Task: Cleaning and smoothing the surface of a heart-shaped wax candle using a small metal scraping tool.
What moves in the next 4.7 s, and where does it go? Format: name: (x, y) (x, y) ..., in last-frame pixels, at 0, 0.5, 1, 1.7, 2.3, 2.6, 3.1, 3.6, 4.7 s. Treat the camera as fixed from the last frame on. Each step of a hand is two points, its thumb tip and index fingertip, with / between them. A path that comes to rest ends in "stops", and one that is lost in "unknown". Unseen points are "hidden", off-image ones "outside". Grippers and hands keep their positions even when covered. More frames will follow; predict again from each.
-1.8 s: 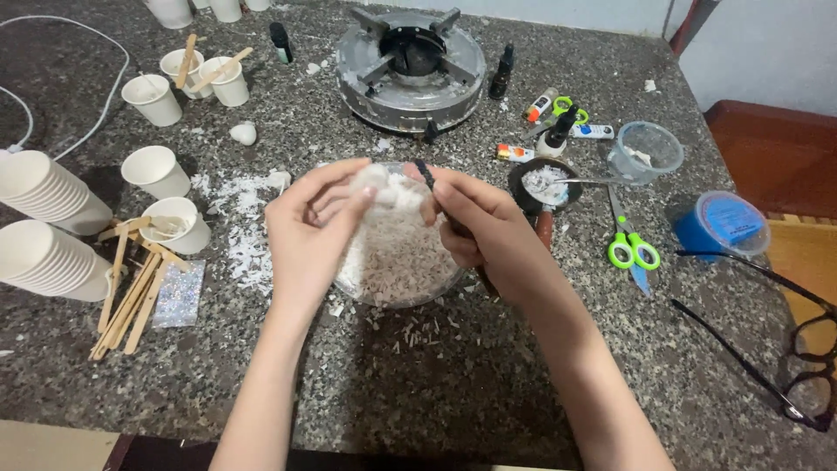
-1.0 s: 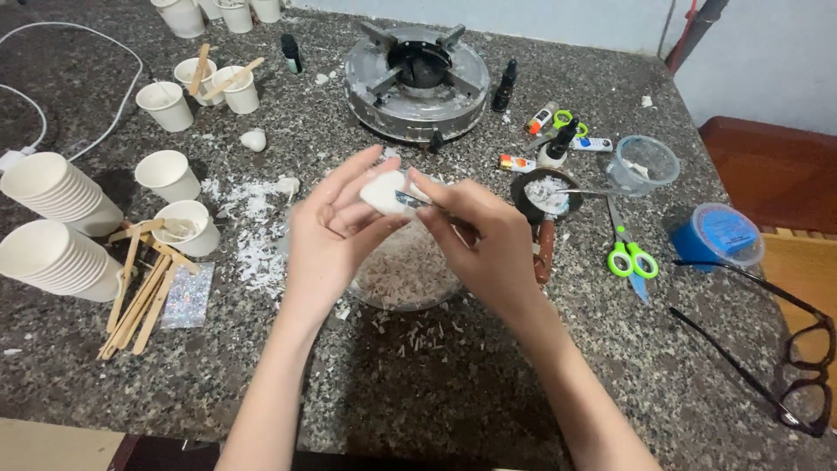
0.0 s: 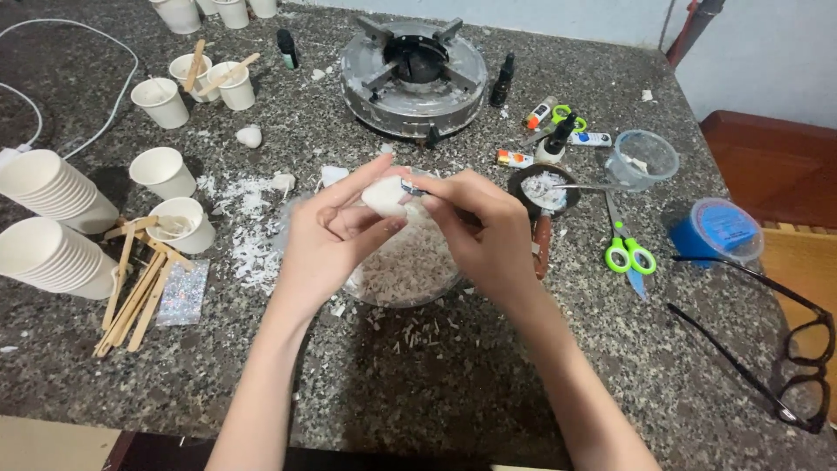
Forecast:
white heart-shaped wax candle: (385, 196) (377, 179) (384, 197) (383, 197) (380, 196) (388, 204) (392, 207) (382, 184) (381, 190)
small metal scraping tool: (418, 192) (411, 198) (415, 194) (413, 192) (414, 199) (423, 197) (424, 199) (413, 202) (413, 209)
left hand: (398, 227)/(382, 160) (388, 207)/(368, 154) (388, 220)/(375, 180) (387, 217)/(380, 174) (385, 218)/(378, 171) (391, 229)/(383, 177) (392, 229)/(388, 177) (394, 215)/(381, 156) (381, 208)/(381, 163)
right hand: (423, 194)/(409, 174) (417, 209)/(407, 164) (425, 199)/(409, 169) (420, 198)/(410, 175) (419, 213)/(410, 175) (426, 209)/(416, 177) (434, 209)/(422, 184) (417, 214)/(406, 187) (418, 221)/(406, 199)

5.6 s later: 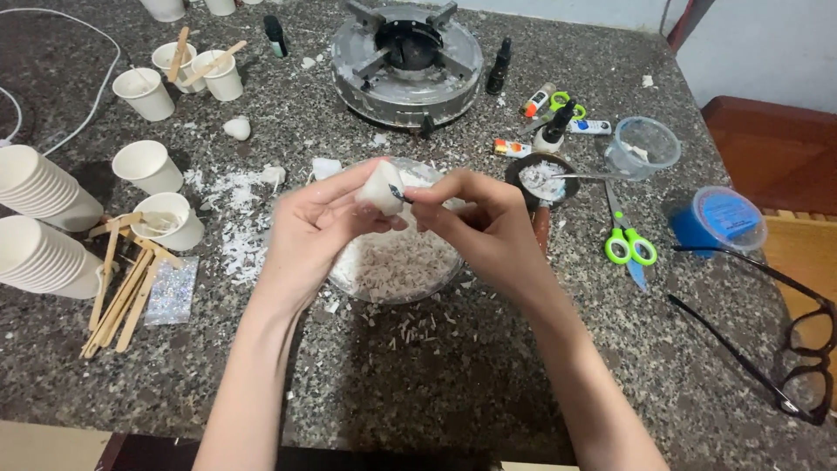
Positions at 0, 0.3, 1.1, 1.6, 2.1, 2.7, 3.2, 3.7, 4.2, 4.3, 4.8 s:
white heart-shaped wax candle: (381, 190) (381, 193) (376, 197) (378, 202) (386, 211) (383, 203) (392, 216) (392, 220) (387, 216) (385, 214) (382, 209)
small metal scraping tool: (403, 198) (404, 198) (403, 210) (407, 210) (409, 209) (421, 200) (420, 204) (420, 207) (412, 206) (408, 199) (401, 207)
left hand: (384, 206)/(388, 162) (384, 213)/(387, 166) (375, 217)/(383, 177) (375, 222)/(382, 180) (376, 228)/(387, 192) (386, 227)/(383, 184) (387, 233)/(388, 195) (387, 234)/(396, 199) (384, 231)/(390, 193) stops
right hand: (417, 208)/(410, 205) (416, 209)/(411, 203) (412, 217)/(389, 166) (415, 222)/(389, 164) (417, 221)/(398, 195) (429, 202)/(409, 183) (424, 216)/(401, 198) (428, 223)/(404, 202) (420, 218)/(401, 201) (416, 213)/(399, 197) (414, 224)/(392, 182)

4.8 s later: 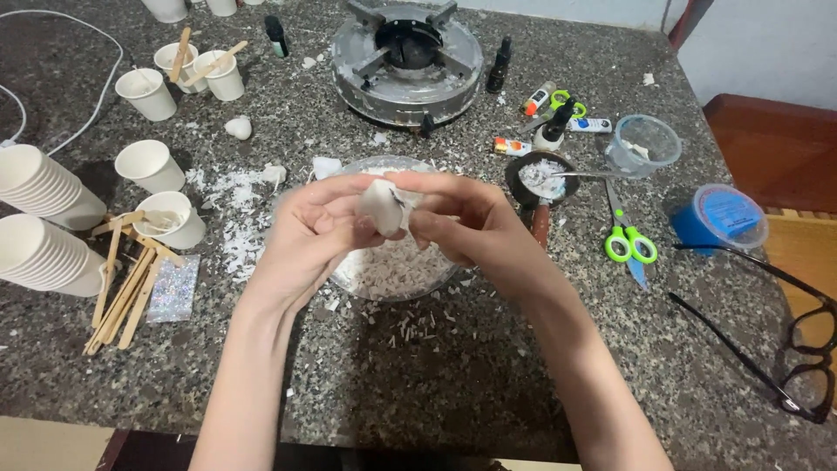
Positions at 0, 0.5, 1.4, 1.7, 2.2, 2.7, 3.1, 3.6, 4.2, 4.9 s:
white heart-shaped wax candle: (382, 207) (384, 213) (389, 227) (390, 224) (366, 175) (363, 174) (375, 189) (387, 204) stops
small metal scraping tool: (400, 204) (411, 214) (415, 210) (413, 213) (413, 184) (403, 187) (402, 202) (409, 189) (403, 207) (401, 195)
left hand: (380, 230)/(388, 187) (380, 233)/(387, 191) (383, 241)/(394, 203) (387, 240)/(395, 198) (370, 201)/(354, 156) (371, 203)/(346, 164) (380, 210)/(368, 170) (386, 218)/(384, 177) stops
right hand: (413, 221)/(391, 179) (419, 228)/(400, 197) (428, 224)/(414, 212) (427, 227)/(407, 211) (431, 197)/(404, 175) (419, 193)/(397, 159) (415, 211)/(394, 161) (421, 204)/(399, 172) (415, 215)/(388, 171) (418, 203)/(394, 171)

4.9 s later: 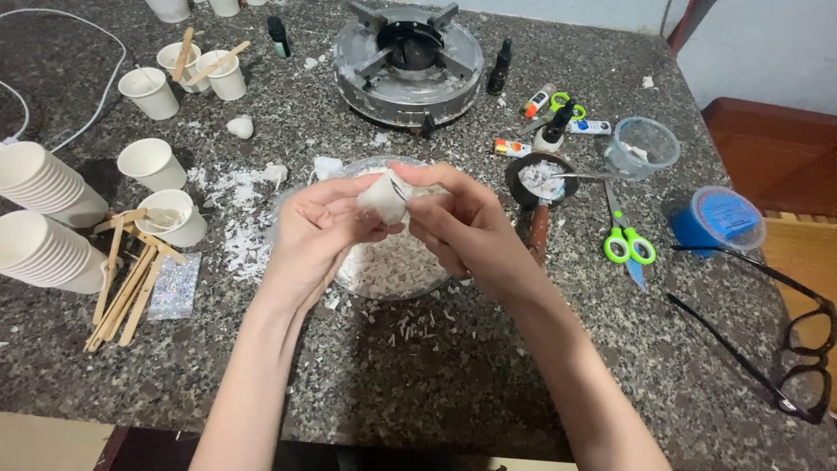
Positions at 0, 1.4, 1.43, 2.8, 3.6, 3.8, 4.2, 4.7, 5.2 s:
white heart-shaped wax candle: (385, 198) (386, 192) (389, 195) (369, 181) (377, 197) (385, 205) (392, 209) stops
small metal scraping tool: (402, 195) (405, 194) (406, 194) (407, 186) (397, 213) (413, 198) stops
left hand: (381, 215)/(381, 175) (382, 207)/(376, 168) (384, 210)/(379, 170) (364, 192)/(360, 154) (368, 200)/(376, 173) (375, 204)/(387, 182) (379, 212)/(386, 184) (382, 214)/(392, 189) (378, 218)/(387, 191)
right hand: (418, 203)/(395, 171) (414, 203)/(392, 153) (414, 204)/(393, 155) (418, 198)/(399, 153) (405, 226)/(383, 181) (421, 210)/(400, 197) (420, 213)/(409, 207) stops

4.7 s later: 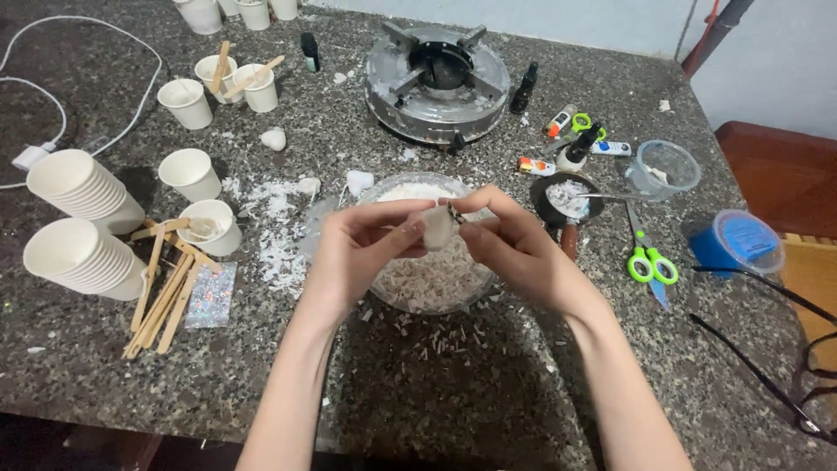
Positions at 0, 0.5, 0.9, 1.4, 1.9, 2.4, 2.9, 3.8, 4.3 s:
white heart-shaped wax candle: (435, 226) (433, 226) (428, 225) (426, 226) (410, 201) (405, 196) (413, 208) (422, 229) (420, 231)
small metal scraping tool: (458, 217) (453, 217) (449, 228) (448, 225) (466, 200) (445, 204) (433, 237) stops
left hand: (421, 230)/(430, 206) (416, 233)/(426, 208) (413, 224)/(420, 204) (416, 222)/(424, 205) (406, 216)/(402, 180) (403, 219)/(393, 175) (402, 221)/(407, 192) (412, 228)/(422, 206) (414, 229)/(425, 209)
right hand: (467, 230)/(451, 225) (462, 232)/(450, 227) (463, 239)/(439, 216) (461, 235)/(440, 218) (469, 221)/(451, 197) (460, 212)/(439, 197) (443, 245)/(419, 180) (451, 249)/(436, 228) (451, 259)/(430, 235)

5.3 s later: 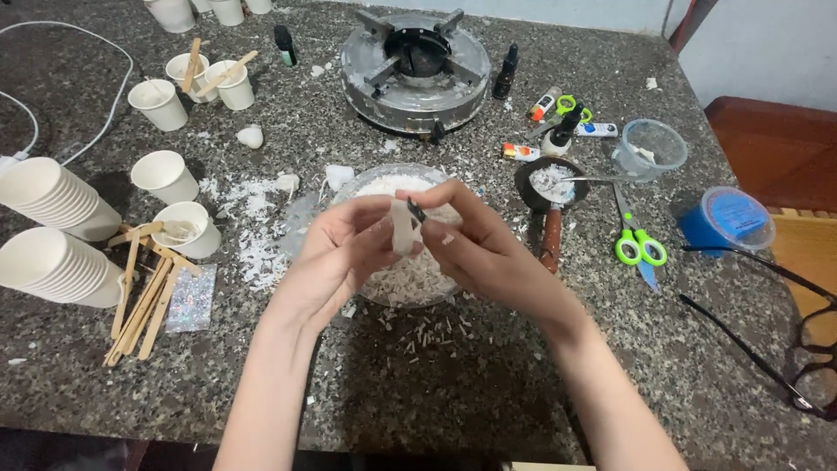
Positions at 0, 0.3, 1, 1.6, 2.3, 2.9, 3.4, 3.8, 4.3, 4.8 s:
white heart-shaped wax candle: (402, 225) (389, 204) (394, 200) (396, 202) (406, 216) (407, 218) (404, 216) (409, 216) (401, 204) (399, 200)
small metal scraping tool: (418, 215) (428, 195) (400, 225) (402, 221) (421, 201) (423, 202) (417, 199) (423, 199) (410, 224) (410, 222)
left hand: (393, 225)/(408, 204) (389, 225)/(409, 186) (397, 231)/(387, 171) (395, 238)/(387, 180) (407, 246)/(401, 186) (408, 253)/(402, 195) (405, 244)/(400, 191) (409, 245)/(400, 189) (402, 238)/(391, 187) (398, 232)/(384, 180)
right hand: (430, 228)/(411, 221) (429, 215)/(408, 198) (416, 234)/(405, 173) (410, 231)/(405, 178) (420, 214)/(411, 185) (426, 215)/(416, 193) (429, 208)/(418, 190) (429, 213)/(413, 184) (422, 235)/(408, 185) (423, 232)/(411, 180)

